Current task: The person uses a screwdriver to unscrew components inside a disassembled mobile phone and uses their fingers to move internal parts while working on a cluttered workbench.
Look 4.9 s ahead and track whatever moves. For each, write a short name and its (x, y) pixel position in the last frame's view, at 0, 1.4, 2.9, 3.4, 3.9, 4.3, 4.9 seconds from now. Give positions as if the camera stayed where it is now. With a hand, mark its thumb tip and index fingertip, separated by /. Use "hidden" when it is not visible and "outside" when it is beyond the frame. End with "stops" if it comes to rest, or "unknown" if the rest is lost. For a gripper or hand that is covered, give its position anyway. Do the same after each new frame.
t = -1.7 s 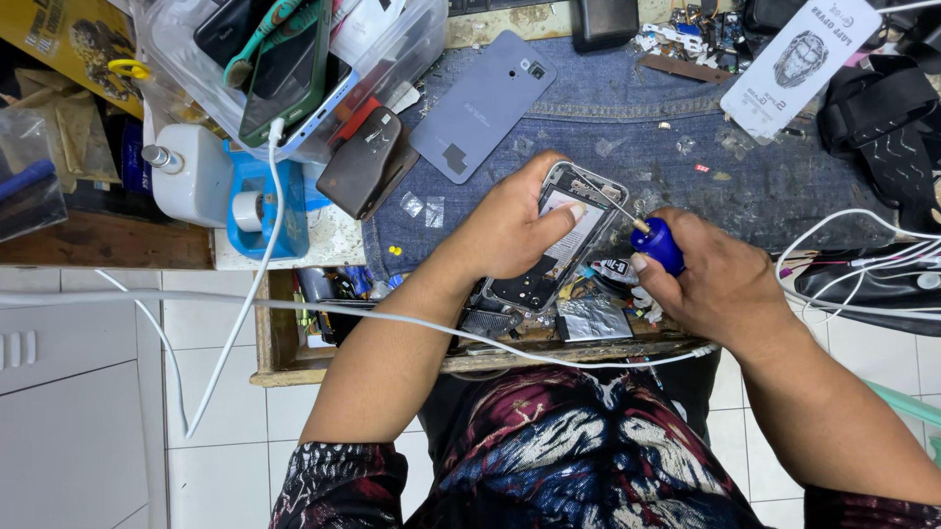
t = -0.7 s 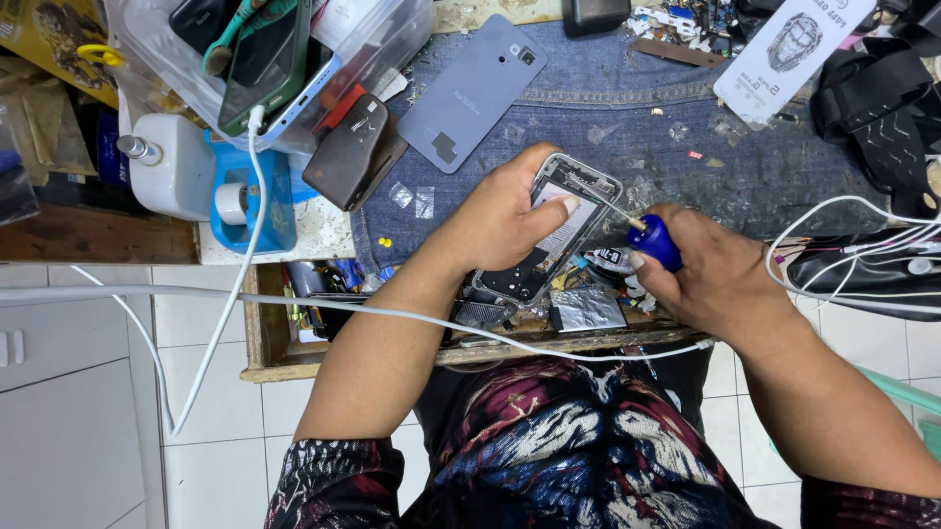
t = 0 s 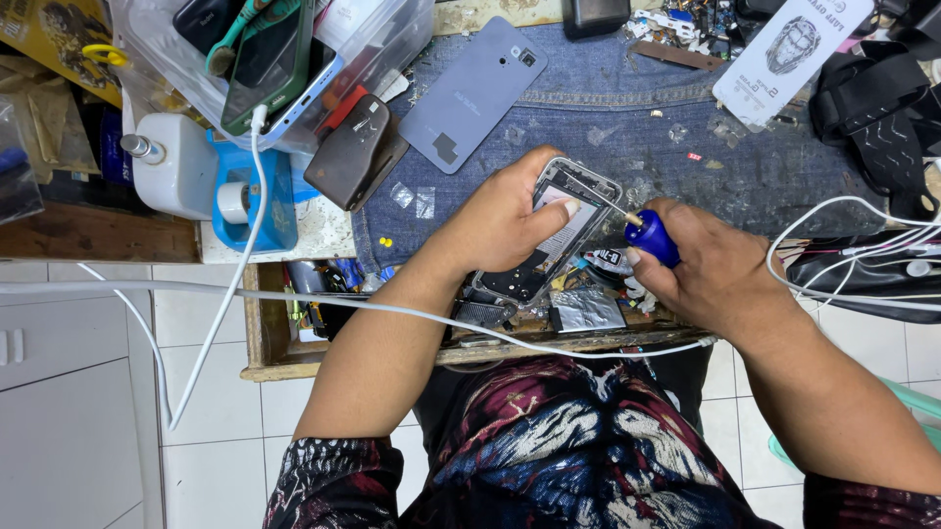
opened phone with exposed battery: (547, 234) (543, 232) (489, 188) (535, 180) stops
blue-handled screwdriver: (647, 232) (641, 232) hidden hidden (669, 182) (707, 195) (735, 250)
left hand: (571, 207)/(572, 170) (568, 208)/(571, 183) (544, 273)/(544, 232) (528, 279)/(510, 256) (405, 297)/(407, 279) outside (435, 284)/(439, 281)

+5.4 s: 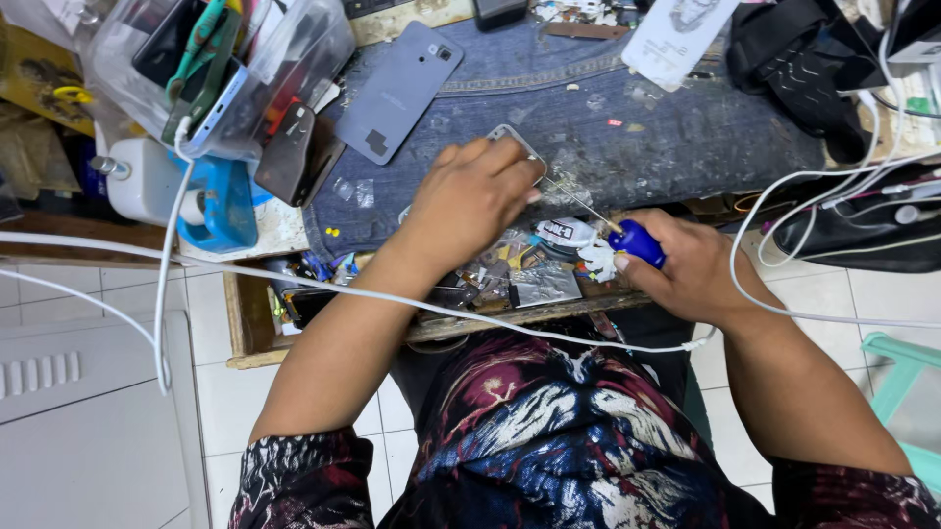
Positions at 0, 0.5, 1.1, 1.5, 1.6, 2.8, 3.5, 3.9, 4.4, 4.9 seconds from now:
opened phone with exposed battery: (493, 165) (450, 199) (450, 199) (450, 199) (450, 199) (450, 207) (439, 204) stops
blue-handled screwdriver: (629, 238) (605, 309) (625, 252) (644, 208) (648, 200) (612, 232) (588, 216) (579, 208) (574, 222) (572, 248)
left hand: (533, 199)/(538, 175) (481, 315)/(474, 313) (70, 417)/(84, 404) outside outside (422, 239)/(455, 170) (433, 234)/(448, 168) (431, 230)/(447, 170) (419, 212)/(443, 171) (413, 219)/(440, 170)
right hand: (621, 262)/(624, 223) (614, 340)/(588, 288) (618, 280)/(615, 239) unknown

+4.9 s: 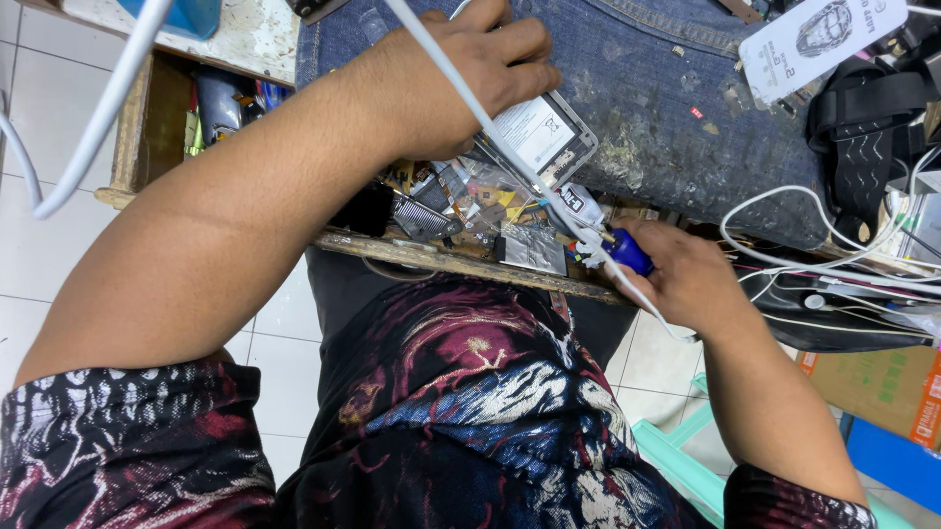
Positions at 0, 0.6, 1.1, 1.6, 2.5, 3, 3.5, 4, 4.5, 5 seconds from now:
opened phone with exposed battery: (516, 121) (513, 126) (523, 125) (538, 126) (533, 130) (553, 133) (552, 131) (549, 136) (548, 136) (542, 139)
blue-handled screwdriver: (623, 247) (613, 248) (600, 252) (598, 242) (621, 247) (617, 248) (610, 243) (599, 240) stops
left hand: (473, 118)/(550, 75) (477, 129)/(549, 81) (480, 119)/(567, 74) (466, 160)/(569, 81) (458, 163)/(563, 81) (476, 169)/(577, 90) (473, 168)/(578, 86) (471, 168)/(575, 90) (471, 174)/(574, 90) (467, 174)/(565, 95)
right hand: (611, 269)/(620, 223) (601, 272)/(608, 230) (588, 270)/(599, 224) (587, 262)/(601, 216) (607, 268)/(623, 218) (606, 271)/(621, 218) (601, 264)/(617, 213) (589, 261)/(607, 210) stops

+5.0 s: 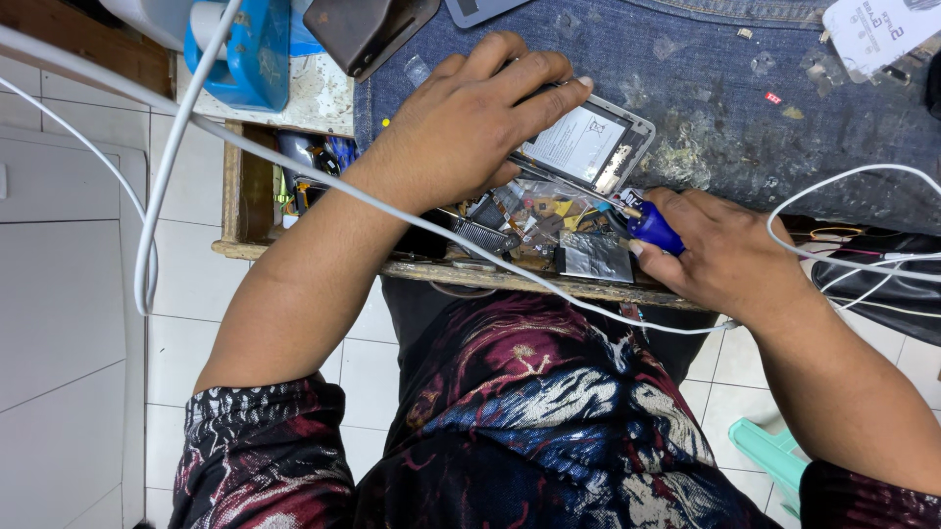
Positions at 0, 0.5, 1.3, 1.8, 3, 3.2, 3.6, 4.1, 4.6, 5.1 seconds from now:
opened phone with exposed battery: (562, 135) (562, 136) (562, 137) (562, 138) (577, 129) (588, 124) (588, 124) (576, 122) stops
blue-handled screwdriver: (650, 225) (650, 225) (650, 226) (644, 225) (661, 233) (670, 241) (660, 253) (658, 255) (650, 256) (650, 252)
left hand: (501, 176)/(586, 85) (501, 176)/(586, 85) (503, 177)/(585, 87) (503, 177)/(585, 87) (531, 189)/(587, 81) (558, 195)/(587, 84) (566, 193)/(571, 88) (564, 190)/(557, 88) (565, 189)/(556, 85) (560, 191)/(568, 86)
right hand: (638, 250)/(650, 193) (638, 250)/(652, 194) (638, 249)/(651, 195) (631, 249)/(649, 191) (646, 258)/(665, 207) (650, 263)/(670, 213) (645, 271)/(666, 227) (641, 275)/(660, 234) (633, 274)/(648, 238) (632, 275)/(647, 228)

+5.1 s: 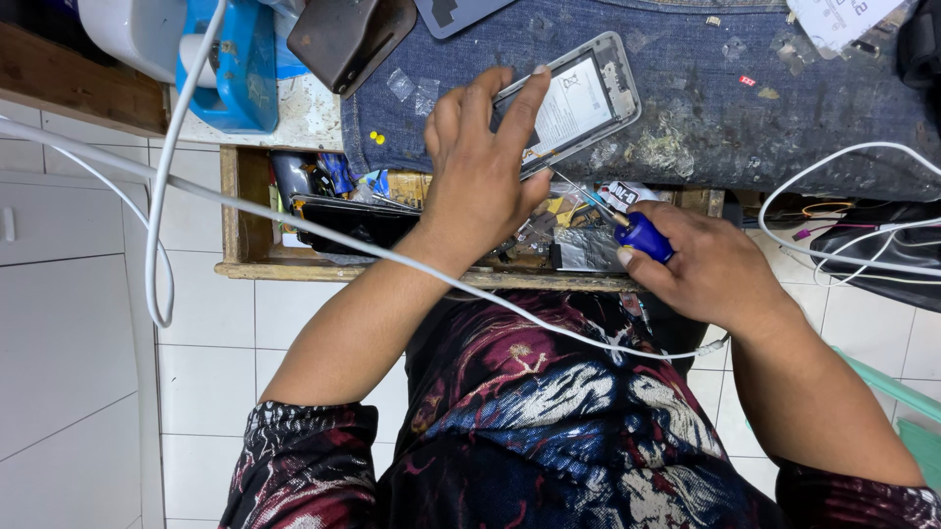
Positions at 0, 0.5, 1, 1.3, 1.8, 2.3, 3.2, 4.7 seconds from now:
blue-handled screwdriver: (638, 232) (644, 225) (640, 217) (638, 212) (637, 210) (632, 211) (656, 222) (608, 331)
left hand: (545, 179)/(542, 73) (539, 182)/(549, 81) (538, 182)/(550, 79) (537, 182)/(548, 80) (534, 180)/(550, 78) (537, 187)/(555, 79) (558, 200)/(590, 158) (490, 353)/(485, 316)
right hand: (622, 256)/(634, 209) (634, 251)/(644, 199) (630, 244)/(638, 188) (625, 237)/(636, 184) (625, 235)/(634, 186) (621, 239)/(632, 185) (645, 252)/(642, 202) (605, 373)/(593, 300)

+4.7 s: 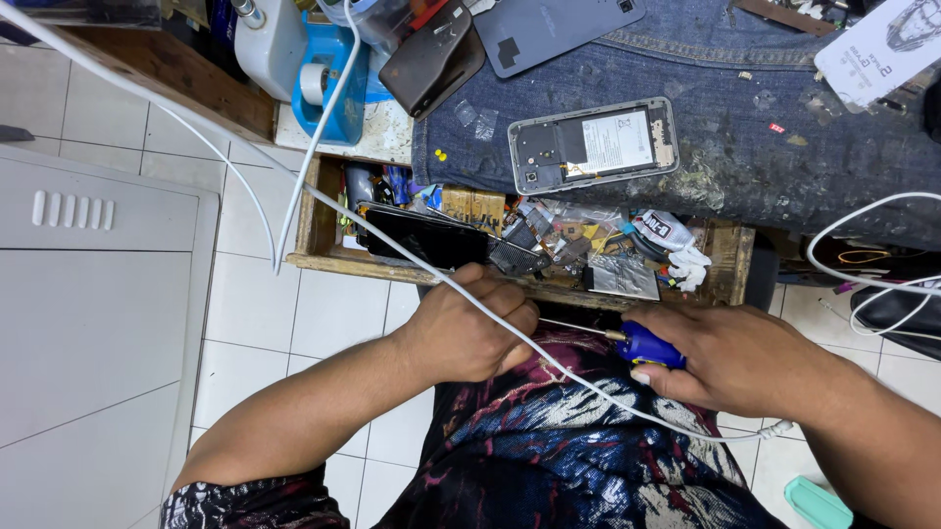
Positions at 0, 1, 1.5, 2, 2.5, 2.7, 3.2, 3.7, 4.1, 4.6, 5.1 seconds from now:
blue-handled screwdriver: (640, 342) (679, 242) (699, 237) (695, 236) (695, 232) (694, 230) (706, 209) (708, 197) (696, 197) (676, 197) (669, 197)
left hand: (528, 352)/(525, 316) (482, 240)/(485, 231) (501, 201)/(498, 194) (511, 201)/(504, 191) (516, 198)/(507, 190) stops
right hand: (635, 381)/(626, 314) (673, 269)/(685, 214) (689, 263)/(699, 212) (688, 266)/(706, 220) (686, 263)/(703, 214) (685, 261)/(703, 211) (701, 241)/(715, 184) (708, 223)/(717, 167) (697, 218)/(705, 164) (677, 220)/(686, 165) (672, 218)/(682, 164)

